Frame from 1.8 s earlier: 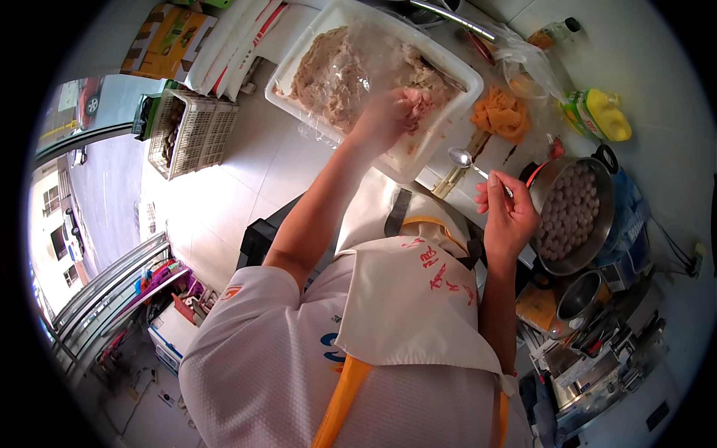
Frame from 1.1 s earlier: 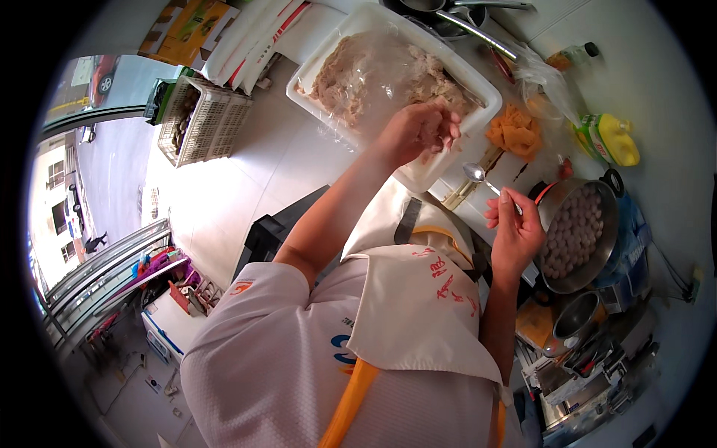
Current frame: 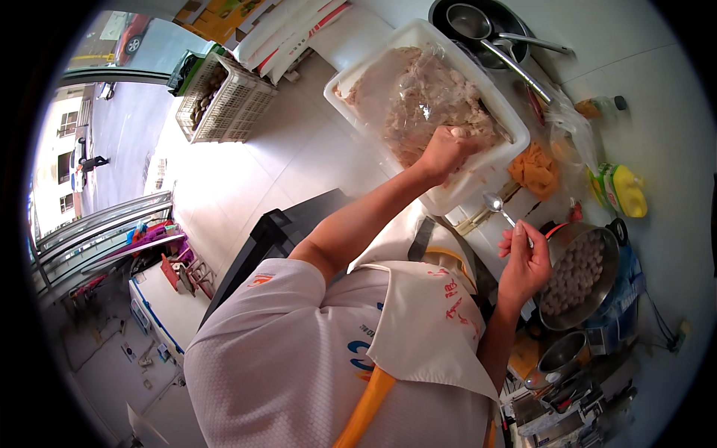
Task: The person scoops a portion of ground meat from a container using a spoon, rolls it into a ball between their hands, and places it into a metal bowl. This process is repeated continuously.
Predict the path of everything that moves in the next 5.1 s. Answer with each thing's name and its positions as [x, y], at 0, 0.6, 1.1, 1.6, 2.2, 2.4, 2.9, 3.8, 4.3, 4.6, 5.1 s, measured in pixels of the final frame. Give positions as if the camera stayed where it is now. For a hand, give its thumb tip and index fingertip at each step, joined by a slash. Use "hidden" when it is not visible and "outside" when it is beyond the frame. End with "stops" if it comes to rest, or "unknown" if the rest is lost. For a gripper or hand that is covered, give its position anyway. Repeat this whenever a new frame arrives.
small metal spoon: [505, 215] [507, 216] [506, 217] [505, 218] [509, 215] [513, 206] [535, 191] [506, 192] [488, 189] [569, 253] [570, 275]
raw meatball: [457, 132] hidden hidden [464, 136] [462, 138] [465, 146] [464, 153] [469, 173] [472, 171] [566, 234] hidden
left hand: [484, 144]/[473, 151] [488, 139]/[471, 152] [483, 131]/[487, 161] [488, 148]/[471, 157] [489, 150]/[464, 160] [487, 159]/[460, 165] [482, 148]/[472, 165] [478, 184]/[467, 183] [475, 189]/[470, 184] [469, 181]/[458, 175] [454, 178]/[456, 172]

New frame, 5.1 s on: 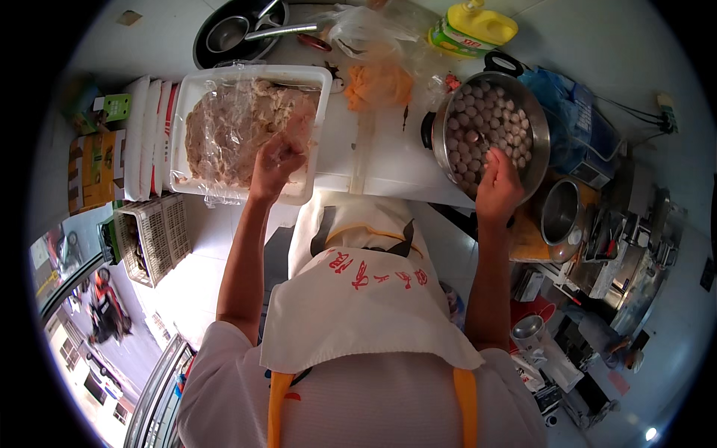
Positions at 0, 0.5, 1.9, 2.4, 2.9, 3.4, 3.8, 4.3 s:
small metal spoon: [484, 146] [497, 144] [367, 139] [302, 153] [312, 153] [492, 155] [494, 154] [359, 143]
raw meatball: hidden hidden hidden [293, 157] [288, 153] [485, 146] hidden hidden
left hand: [302, 160]/[298, 155] [302, 142]/[298, 150] [285, 134]/[291, 149] [308, 162]/[297, 167] [313, 150]/[311, 153] [290, 139]/[298, 145] [279, 134]/[289, 144] [241, 126]/[268, 131]
right hand: [490, 158]/[492, 151] [511, 158]/[513, 151] [388, 150]/[387, 137] [322, 146]/[323, 144] [345, 143]/[337, 145] [507, 164]/[508, 155] [501, 168]/[503, 158] [386, 150]/[380, 142]

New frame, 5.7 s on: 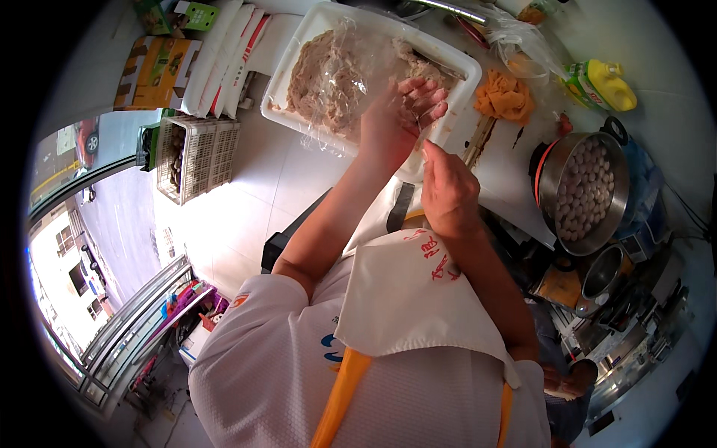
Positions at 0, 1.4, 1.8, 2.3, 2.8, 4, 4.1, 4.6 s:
small metal spoon: [418, 125] [431, 124] [445, 135] [446, 147] [461, 144] [499, 145] [501, 145] [495, 135]
left hand: [388, 80]/[421, 81] [404, 94]/[423, 70] [423, 105]/[423, 83] [387, 81]/[394, 81] [397, 96]/[396, 103] [415, 89]/[441, 115] [418, 92]/[430, 114] [431, 123]/[421, 137]
right hand: [431, 161]/[426, 144] [425, 150]/[438, 148] [444, 146]/[434, 149] [460, 163]/[450, 164] [475, 161]/[462, 161] [518, 176]/[513, 168] [519, 175]/[514, 166] [517, 167]/[513, 157]

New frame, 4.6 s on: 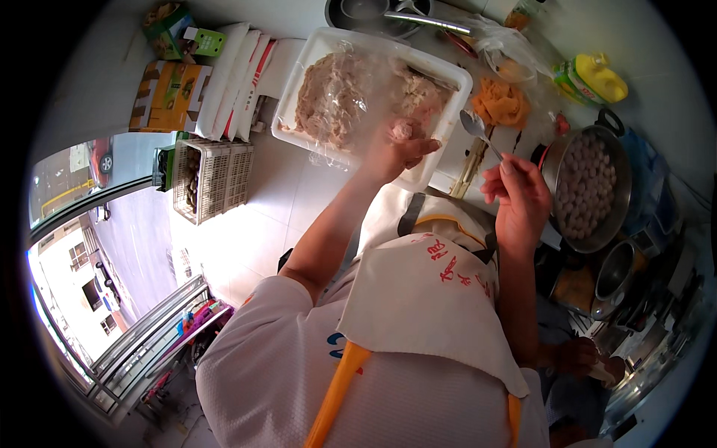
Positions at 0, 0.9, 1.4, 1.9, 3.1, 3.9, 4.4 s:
small metal spoon: [485, 138] [473, 149] [465, 158] [511, 167] [586, 198] [477, 141] [437, 91]
raw meatball: [401, 131] [421, 146] [434, 156] [488, 158] hidden hidden hidden
left hand: [426, 133]/[419, 147] [441, 152]/[424, 158] [450, 167]/[446, 160] [452, 148]/[448, 154] [414, 122]/[418, 139] [363, 107]/[396, 122] [372, 125]/[405, 147]
right hand: [509, 166]/[505, 157] [508, 157]/[501, 149] [498, 156]/[486, 156] [555, 181]/[542, 175] [593, 213]/[595, 205] [501, 152]/[498, 145] [447, 93]/[444, 91]

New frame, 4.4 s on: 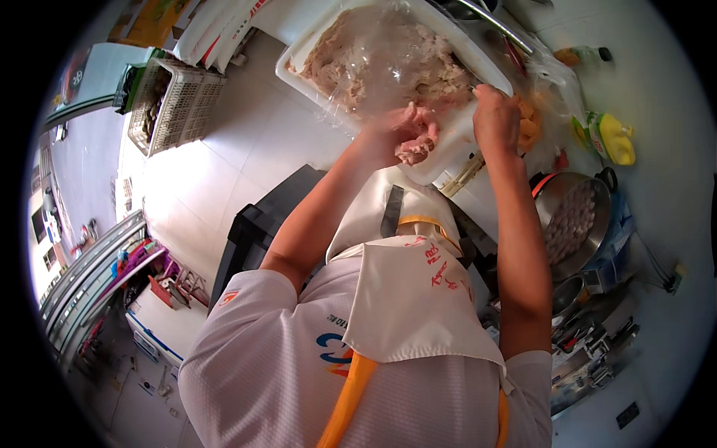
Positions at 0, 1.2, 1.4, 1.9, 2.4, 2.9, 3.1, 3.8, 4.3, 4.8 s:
small metal spoon: [472, 88] [462, 107] [464, 96] [470, 110] [477, 128] [485, 149] [469, 136] [499, 146] [528, 169] [551, 195]
portion of ground meat: [413, 151] [408, 150] [408, 151] [404, 147] [404, 142] [466, 140] [451, 124] [424, 108] hidden hidden
left hand: [407, 101]/[433, 137] [400, 118]/[416, 144] [403, 120]/[417, 146] [391, 106]/[410, 136] [375, 94]/[393, 128] [401, 88]/[417, 111] [440, 81]/[469, 112] [441, 102]/[437, 110] [438, 89]/[444, 105] [446, 111]/[438, 123]
right hand: [481, 95]/[478, 90] [473, 109]/[467, 106] [474, 95]/[473, 93] [448, 111]/[448, 112] [427, 131]/[428, 133] [509, 151]/[501, 149] [491, 158]/[492, 146] [527, 170]/[522, 163] [552, 194]/[546, 186] [570, 223]/[566, 214]

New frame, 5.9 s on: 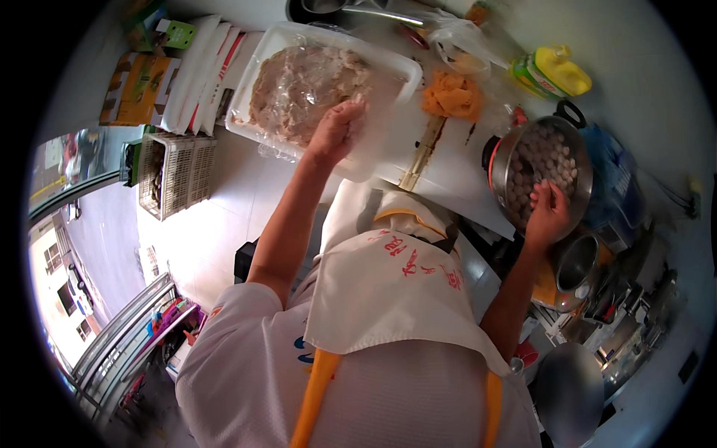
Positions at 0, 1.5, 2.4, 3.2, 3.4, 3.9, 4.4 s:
small metal spoon: [534, 179] [534, 177] [550, 177] [553, 171] [554, 166] [533, 148] [446, 121]
left hand: [359, 100]/[365, 111] [370, 99]/[376, 103] [377, 105]/[364, 117] [377, 103]/[361, 119] [380, 109]/[364, 123] [369, 98]/[368, 114] [381, 113]/[366, 129]
right hand: [548, 185]/[548, 181] [546, 182]/[547, 179] [569, 192]/[566, 190] [573, 191]/[571, 187] [576, 188]/[575, 182] [556, 170]/[557, 163] [495, 125]/[486, 118]

